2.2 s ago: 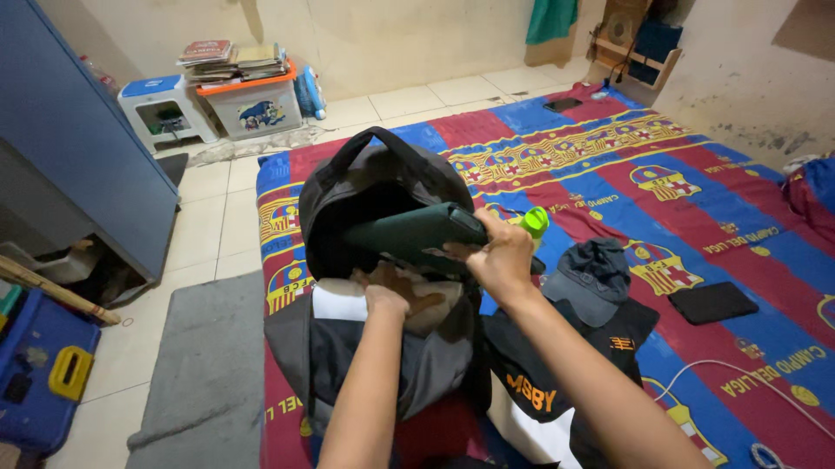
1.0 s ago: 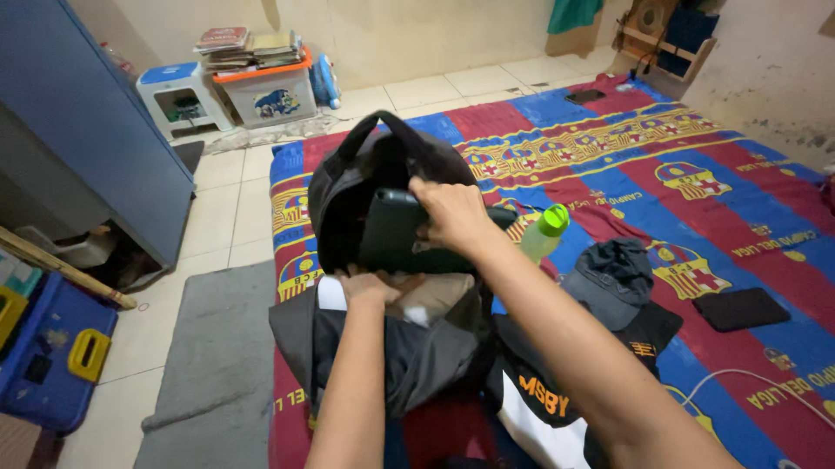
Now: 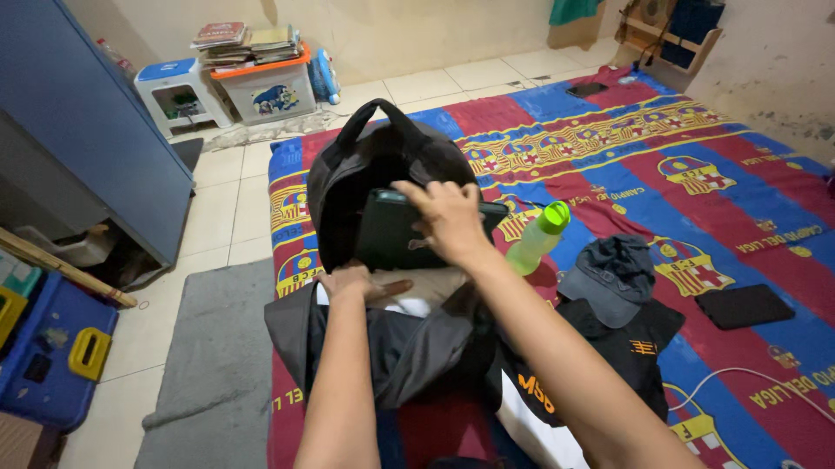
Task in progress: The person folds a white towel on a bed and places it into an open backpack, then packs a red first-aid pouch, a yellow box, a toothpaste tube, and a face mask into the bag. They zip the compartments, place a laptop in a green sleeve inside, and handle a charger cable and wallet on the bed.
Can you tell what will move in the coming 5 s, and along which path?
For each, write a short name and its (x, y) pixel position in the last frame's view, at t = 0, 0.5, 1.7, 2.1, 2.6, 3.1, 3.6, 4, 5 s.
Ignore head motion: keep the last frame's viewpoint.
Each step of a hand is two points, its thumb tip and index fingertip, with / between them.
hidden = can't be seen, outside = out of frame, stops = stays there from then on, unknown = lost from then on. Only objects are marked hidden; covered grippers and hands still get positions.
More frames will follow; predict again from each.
dark green laptop sleeve: (407, 234) (437, 234) (444, 227) (445, 229) (437, 233) (385, 239) (384, 240) (412, 227) (381, 239)
left hand: (411, 288)/(354, 255) (409, 286)/(356, 247) (414, 301)/(375, 270) (415, 300)/(367, 257) (413, 300)/(378, 272) (415, 304)/(380, 266) (318, 216)/(288, 196) (333, 158)/(340, 146) (311, 231)/(309, 214)
right hand: (417, 231)/(400, 183) (461, 234)/(480, 204) (469, 219)/(494, 195) (467, 220)/(490, 197) (463, 227)/(486, 195) (381, 234)/(374, 201) (383, 226)/(370, 200) (372, 215)/(361, 191) (389, 230)/(369, 196)

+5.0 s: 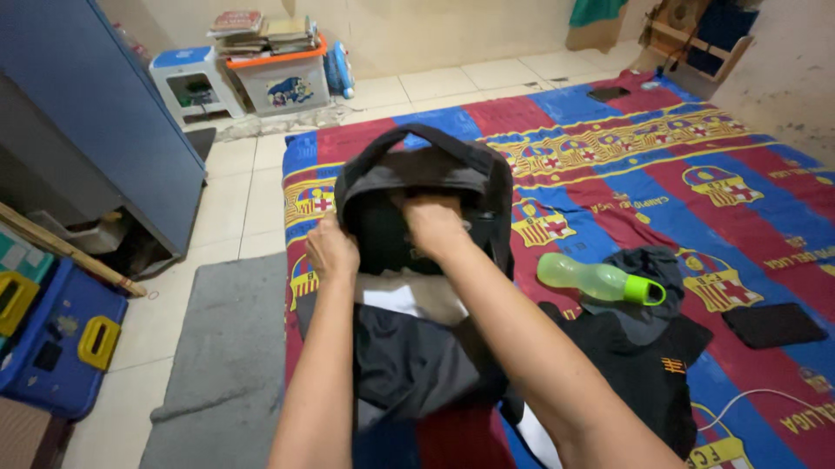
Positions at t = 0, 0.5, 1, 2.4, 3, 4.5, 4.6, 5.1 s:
dark green laptop sleeve: (404, 241) (424, 247) (392, 249) (429, 244) (441, 244) (425, 253) stops
black and gray backpack: (411, 276) (412, 279) (404, 286) (415, 278) (417, 278) (449, 295) stops
left hand: (334, 230)/(333, 213) (395, 270)/(368, 261) (345, 254)/(362, 240) (443, 231)/(409, 204) (446, 246)/(413, 194) (704, 422)/(674, 353) (699, 429)/(667, 361) (681, 390)/(686, 369)
right hand: (413, 232)/(394, 197) (420, 247)/(439, 207) (382, 261)/(395, 228) (505, 230)/(505, 213) (474, 243)/(493, 226) (754, 418)/(771, 398) (727, 417)/(747, 400) (660, 408)/(674, 394)

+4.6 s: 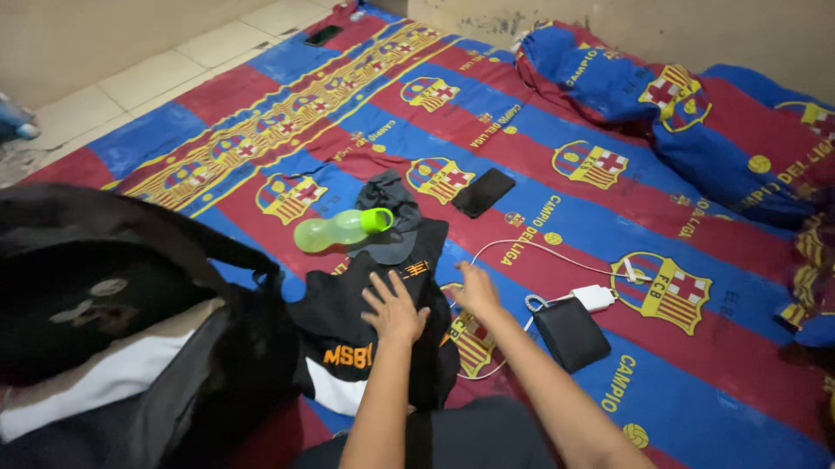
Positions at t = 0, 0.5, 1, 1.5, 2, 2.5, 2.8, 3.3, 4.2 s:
black MSBY jersey: (368, 331) (369, 320) (396, 306) (364, 292) (390, 317) (380, 329) stops
black wallet: (571, 334) (571, 334) (571, 334) (571, 334) (571, 334) (562, 335) (514, 295) (471, 293) (475, 288)
white charger with cable: (592, 297) (592, 297) (592, 297) (592, 297) (592, 297) (592, 297) (592, 297) (592, 297) (558, 276)
left hand: (426, 312)/(387, 273) (400, 292)/(398, 273) (416, 311)/(358, 283) (330, 284)/(322, 269) (481, 303)/(455, 266) (517, 323)/(500, 292) (505, 306)/(485, 289) (471, 295)/(442, 281) (534, 299)/(508, 275)
right hand: (449, 288)/(458, 267) (411, 308)/(423, 288) (413, 257)/(404, 232) (389, 356)/(389, 306) (497, 309)/(505, 291) (539, 346)/(588, 307) (501, 312)/(547, 279) (493, 292)/(500, 266) (554, 282)/(557, 265)

